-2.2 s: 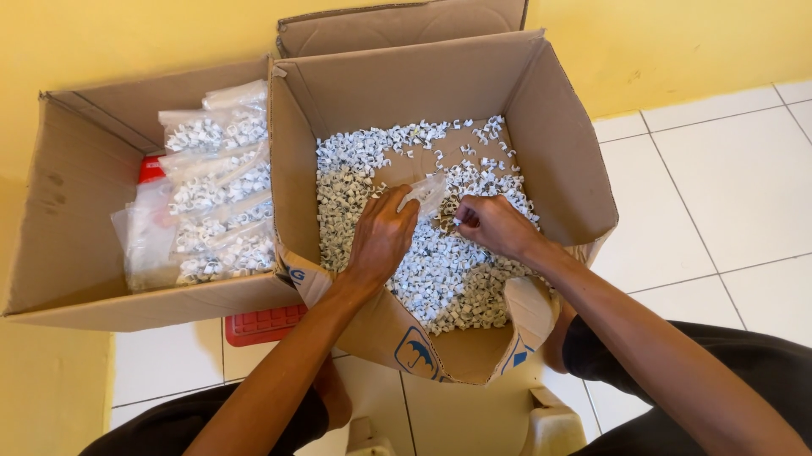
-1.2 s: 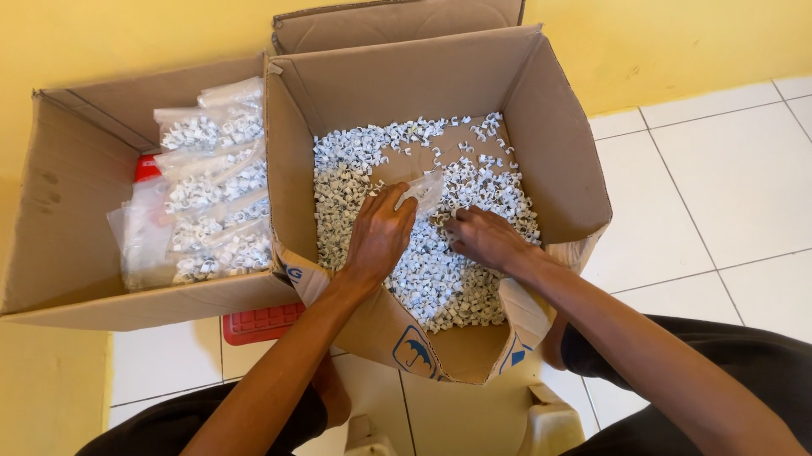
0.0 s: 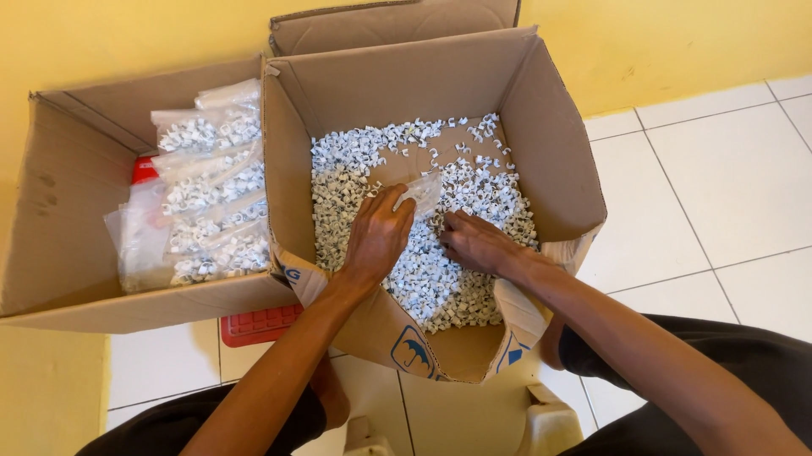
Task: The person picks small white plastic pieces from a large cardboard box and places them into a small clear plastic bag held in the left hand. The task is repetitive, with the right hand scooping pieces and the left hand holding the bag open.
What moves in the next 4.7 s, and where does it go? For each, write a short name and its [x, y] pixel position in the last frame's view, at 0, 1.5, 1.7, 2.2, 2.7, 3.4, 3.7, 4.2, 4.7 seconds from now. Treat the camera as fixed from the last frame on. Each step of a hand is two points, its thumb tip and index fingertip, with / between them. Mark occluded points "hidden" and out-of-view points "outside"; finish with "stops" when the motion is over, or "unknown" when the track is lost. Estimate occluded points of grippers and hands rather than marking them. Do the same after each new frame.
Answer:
small clear plastic bag: [422, 194] [435, 206] [436, 209] [433, 209] [434, 210] [410, 182] stops
left hand: [409, 210]/[413, 208] [420, 222]/[425, 222] [421, 222]/[427, 224] [411, 218]/[425, 220] [417, 221]/[429, 220] [394, 203]/[401, 197] stops
right hand: [450, 255]/[444, 247] [469, 233]/[471, 228] [468, 238]/[472, 232] [458, 211]/[454, 197] [447, 200]/[447, 178] [458, 242]/[452, 223] [459, 240]/[455, 227] [429, 250]/[413, 237] [439, 243]/[431, 237]

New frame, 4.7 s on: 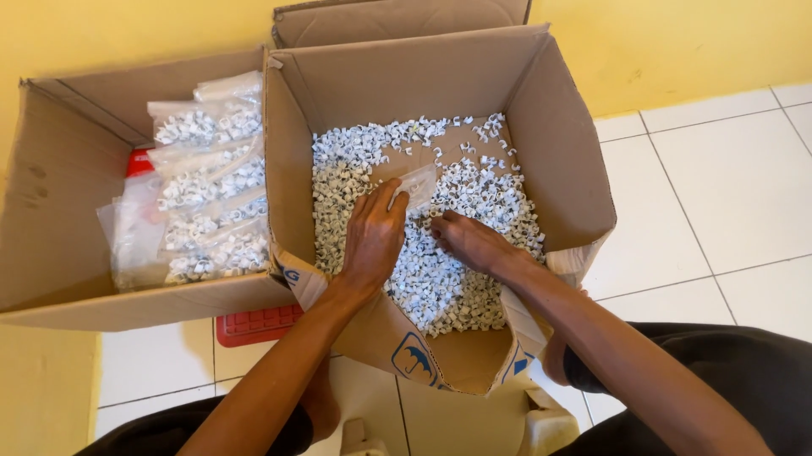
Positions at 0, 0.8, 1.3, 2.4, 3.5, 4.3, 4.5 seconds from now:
right hand: [442, 247]/[435, 241] [453, 250]/[441, 238] [444, 236]/[432, 220] [476, 251]/[467, 210] [454, 251]/[442, 241] [461, 236]/[456, 235] [467, 240]/[455, 236]

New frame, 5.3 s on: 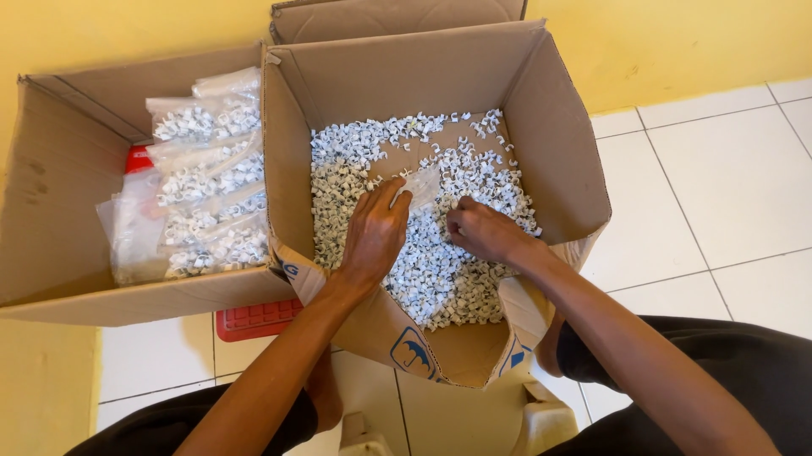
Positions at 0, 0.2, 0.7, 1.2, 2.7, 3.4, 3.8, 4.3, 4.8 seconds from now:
small clear plastic bag: [420, 187] [420, 188] [420, 189] [421, 189] [432, 202] [431, 199] [431, 199] [432, 199] [439, 206]
small white plastic clip: hidden hidden hidden hidden hidden [468, 213] [464, 220] [467, 190] [460, 178]
left hand: [403, 205]/[410, 200] [403, 207]/[410, 200] [404, 207]/[410, 200] [404, 207]/[410, 200] [415, 213]/[422, 211] [414, 210]/[421, 208] [414, 210]/[421, 207] [413, 212]/[421, 209] [420, 218]/[431, 214]
right hand: [456, 241]/[454, 237] [457, 227]/[455, 225] [453, 232]/[447, 220] [447, 225]/[441, 208] [487, 232]/[478, 228] [471, 226]/[467, 222] [467, 231]/[461, 226] [466, 206]/[469, 203] [457, 189]/[460, 179]

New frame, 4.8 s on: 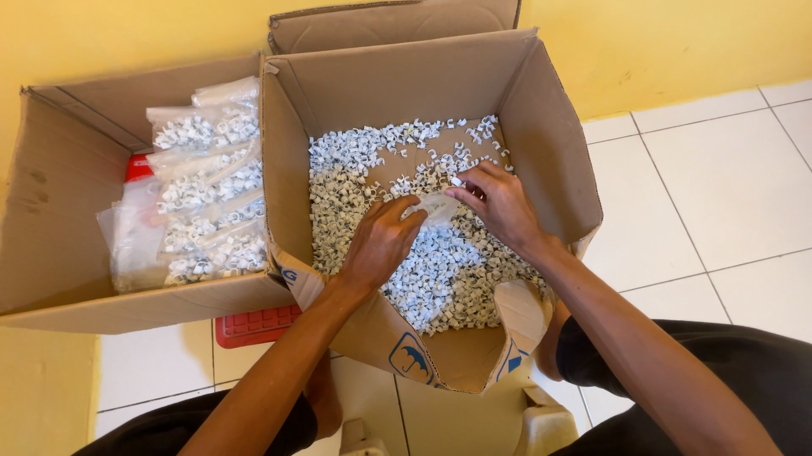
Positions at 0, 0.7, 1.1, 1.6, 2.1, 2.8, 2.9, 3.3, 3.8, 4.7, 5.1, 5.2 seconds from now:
small clear plastic bag: [435, 209] [430, 208] [428, 198] [427, 198] [424, 197] [430, 199] stops
right hand: [453, 192]/[456, 183] [441, 205]/[433, 193] [495, 202]/[487, 197] [481, 231]/[475, 224] [465, 220]/[460, 210] [464, 194]/[461, 176] [462, 188]/[460, 169] [460, 185]/[459, 167] [464, 248]/[449, 237] [461, 198]/[458, 186] [459, 195]/[454, 181] [461, 192]/[457, 179]

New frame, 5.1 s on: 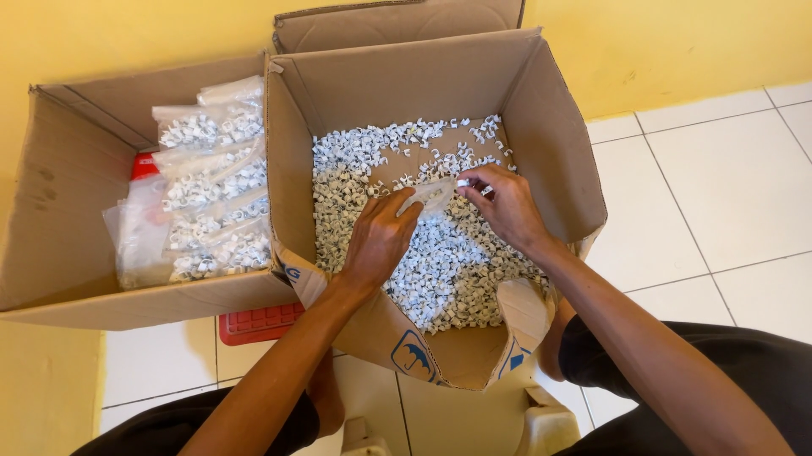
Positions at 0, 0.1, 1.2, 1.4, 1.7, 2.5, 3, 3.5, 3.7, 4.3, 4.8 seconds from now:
small white plastic clip: hidden hidden hidden hidden hidden hidden [460, 210] [459, 175] hidden hidden hidden
right hand: [462, 193]/[458, 180] [464, 190]/[461, 178] [467, 240]/[464, 236] [471, 242]/[469, 236] [469, 239]/[461, 231] [464, 231]/[456, 225] [463, 221]/[460, 210] [459, 182]/[458, 173] [452, 187]/[444, 177] [468, 227]/[453, 220] [469, 208]/[458, 205]

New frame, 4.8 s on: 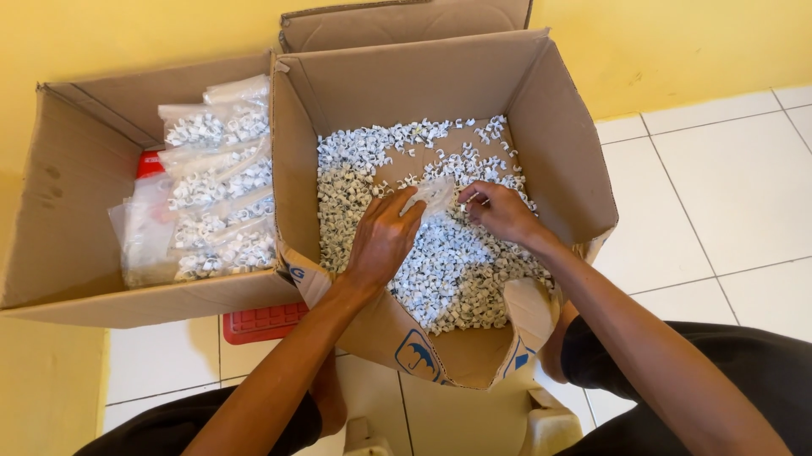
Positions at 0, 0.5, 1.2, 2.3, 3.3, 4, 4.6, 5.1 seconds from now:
small white plastic clip: hidden [464, 209] [456, 180] hidden hidden hidden hidden hidden
small white plastic clip: hidden hidden hidden hidden [454, 225] [451, 203] hidden hidden
right hand: [473, 208]/[462, 204] [473, 204]/[458, 207] [464, 181]/[457, 166] [480, 244]/[477, 240] [458, 229]/[452, 223] [461, 207]/[452, 201] [458, 225]/[450, 220] [447, 256]/[438, 248]

